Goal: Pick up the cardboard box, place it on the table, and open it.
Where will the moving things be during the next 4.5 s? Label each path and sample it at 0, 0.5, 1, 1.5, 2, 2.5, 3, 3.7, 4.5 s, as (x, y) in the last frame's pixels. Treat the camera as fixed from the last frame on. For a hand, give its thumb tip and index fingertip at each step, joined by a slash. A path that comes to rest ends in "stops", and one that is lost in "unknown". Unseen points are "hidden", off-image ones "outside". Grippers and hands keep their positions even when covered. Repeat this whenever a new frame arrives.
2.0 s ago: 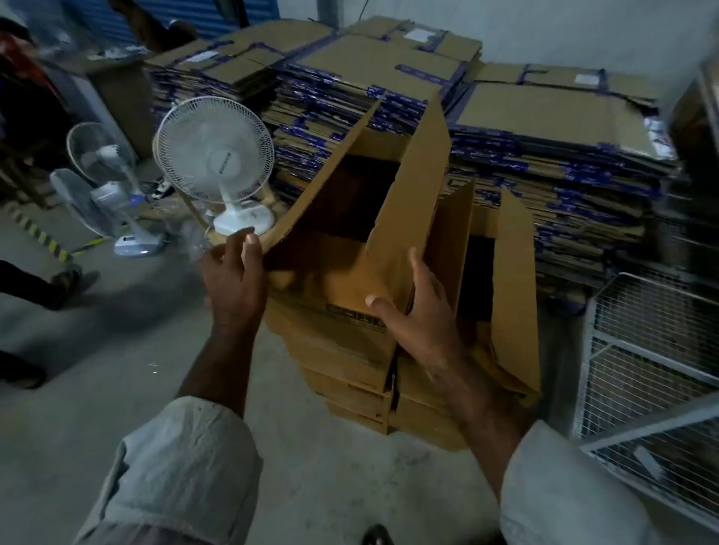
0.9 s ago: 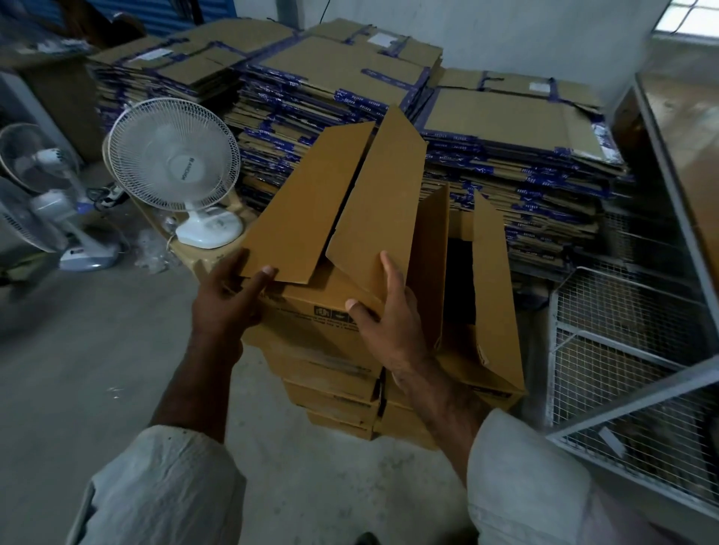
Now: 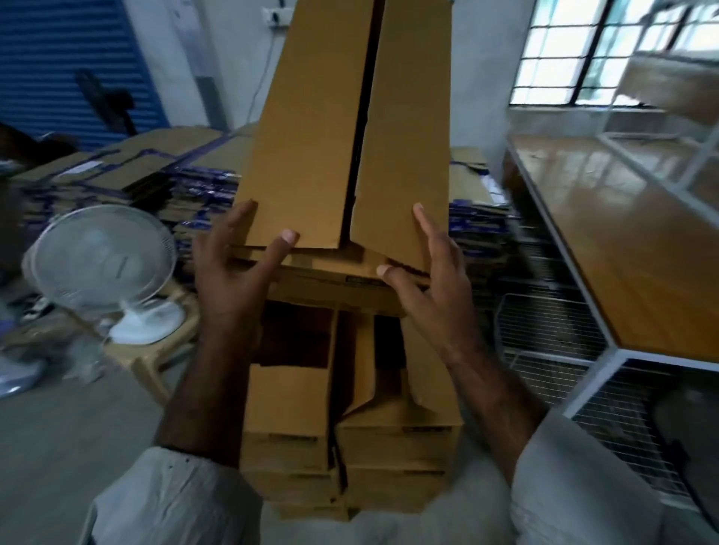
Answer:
brown Crompton cardboard box: (348, 157) (647, 204) outside outside outside outside outside outside outside
left hand: (287, 234)/(252, 205) (577, 251)/(533, 221) outside outside outside outside outside (716, 282)/(651, 281) outside
right hand: (380, 267)/(421, 207) (701, 276)/outside outside outside outside outside outside outside outside

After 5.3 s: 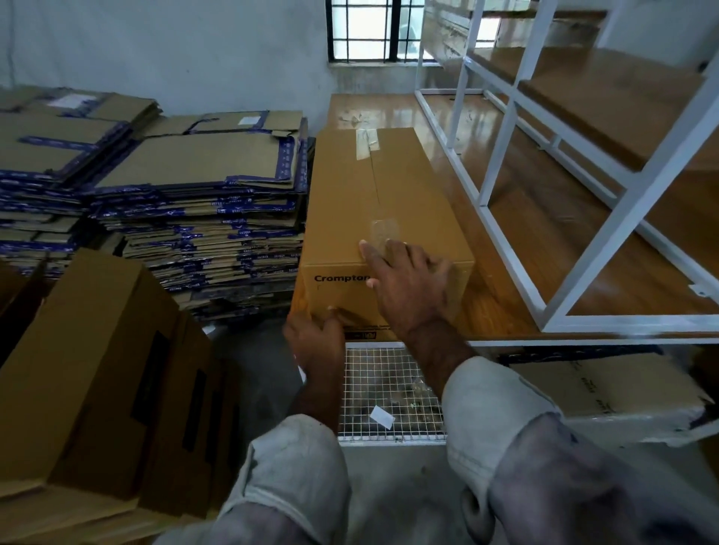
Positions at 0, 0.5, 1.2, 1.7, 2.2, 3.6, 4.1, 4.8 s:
brown Crompton cardboard box: (380, 225) (384, 220) (369, 220) (363, 214) (362, 214) (374, 205) (367, 214) (377, 216)
left hand: (330, 304)/(311, 313) (361, 249)/(360, 226) (352, 238)/(358, 226) (358, 228)/(356, 223) (367, 239)/(359, 223) (378, 254)/(384, 226) (379, 259)/(380, 239) (375, 275)/(378, 229)
right hand: (370, 283)/(370, 240) (368, 278)/(368, 240) (374, 219)/(373, 212) (377, 217)/(370, 220) (366, 214)/(365, 215) (381, 279)/(375, 252) (385, 311)/(387, 306) (422, 219)/(436, 209)

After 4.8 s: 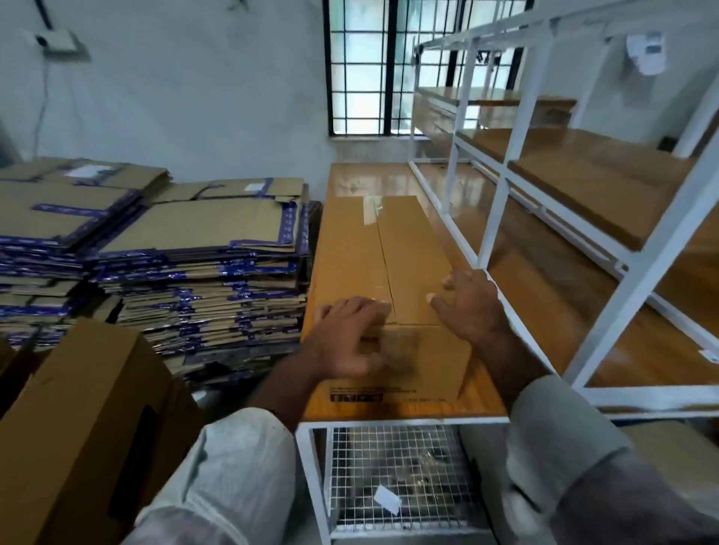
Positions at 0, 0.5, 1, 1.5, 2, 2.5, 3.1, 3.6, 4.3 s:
brown Crompton cardboard box: (384, 292) (378, 298) (346, 293) (361, 302) (352, 301) (362, 278) (382, 298) (371, 286) (369, 276)
left hand: (386, 357)/(386, 306) (367, 262)/(329, 270) (321, 286)/(297, 264) (324, 297)/(330, 265) (390, 316)/(349, 286) (419, 268)/(362, 260) (357, 258)/(340, 245) (361, 315)/(348, 291) (371, 291)/(360, 277)
right hand: (429, 295)/(442, 284) (414, 285)/(424, 274) (287, 358)/(294, 327) (302, 309)/(297, 311) (360, 256)/(371, 226) (371, 239)/(374, 221) (417, 272)/(429, 261) (373, 311)/(375, 286) (369, 277)/(370, 272)

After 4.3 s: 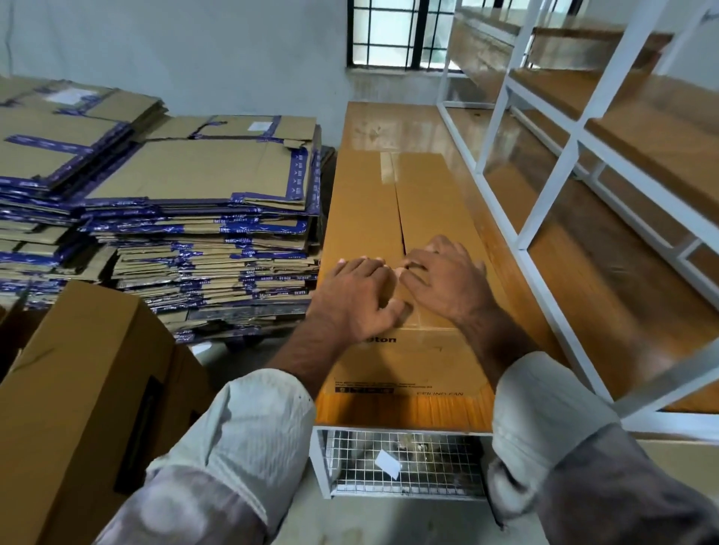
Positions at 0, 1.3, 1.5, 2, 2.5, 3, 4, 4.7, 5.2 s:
brown Crompton cardboard box: (402, 270) (390, 282) (391, 294) (398, 286) (405, 284) (407, 277) (440, 282) (416, 277) (398, 265)
left hand: (409, 300)/(388, 268) (416, 330)/(397, 265) (410, 333)/(421, 293) (402, 339)/(429, 294) (405, 338)/(430, 306) (392, 360)/(420, 303) (433, 306)/(425, 273) (256, 319)/(258, 307) (346, 255)/(321, 250)
right hand: (401, 270)/(402, 261) (406, 271)/(405, 263) (442, 362)/(434, 358) (432, 436)/(430, 430) (445, 466)/(443, 451) (428, 303)/(445, 285) (548, 300)/(549, 309) (539, 299)/(550, 304) (434, 271)/(451, 223)

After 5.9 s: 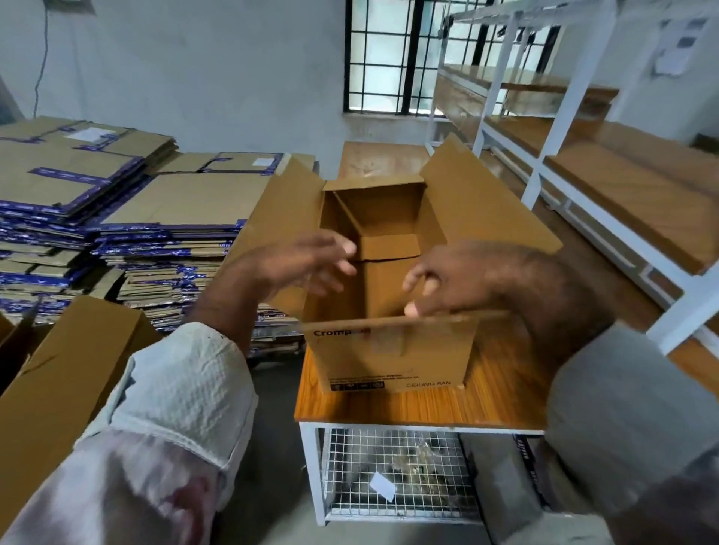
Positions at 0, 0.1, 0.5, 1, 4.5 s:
brown Crompton cardboard box: (388, 270) (385, 278) (388, 273) (347, 258) (328, 255)
left hand: (353, 248)/(357, 250) (380, 294)/(379, 284) (385, 335)/(386, 330) (277, 291)/(289, 275) (221, 308)/(206, 245)
right hand: (406, 312)/(409, 299) (395, 344)/(393, 307) (392, 346)/(403, 329) (365, 359)/(356, 311) (385, 298)/(369, 284)

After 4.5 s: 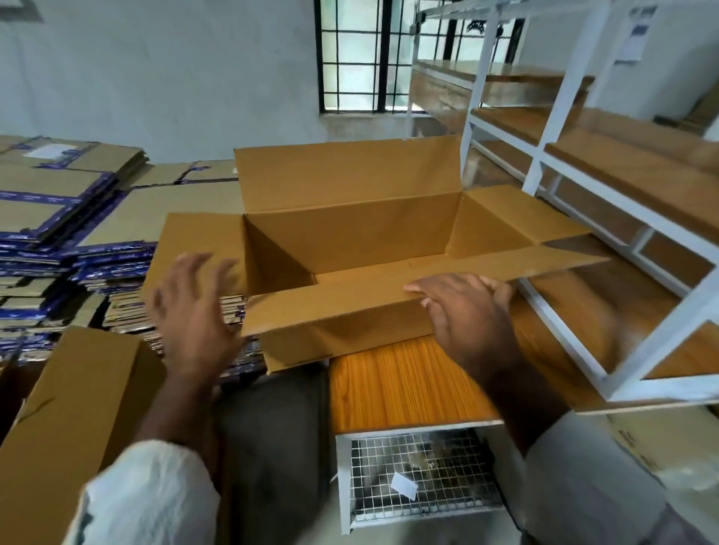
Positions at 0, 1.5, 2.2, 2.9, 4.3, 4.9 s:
brown Crompton cardboard box: (365, 258) (453, 316) (497, 333) (489, 355) (480, 348) (500, 356)
left hand: (250, 325)/(230, 259) (395, 317)/(402, 321) (391, 403)/(387, 414) (367, 356)/(370, 371) (321, 382)/(305, 371) (343, 306)/(349, 294)
right hand: (432, 298)/(410, 285) (524, 359)/(530, 343) (495, 344)/(485, 302) (477, 393)/(463, 346) (528, 361)/(523, 328) (508, 296)/(509, 269)

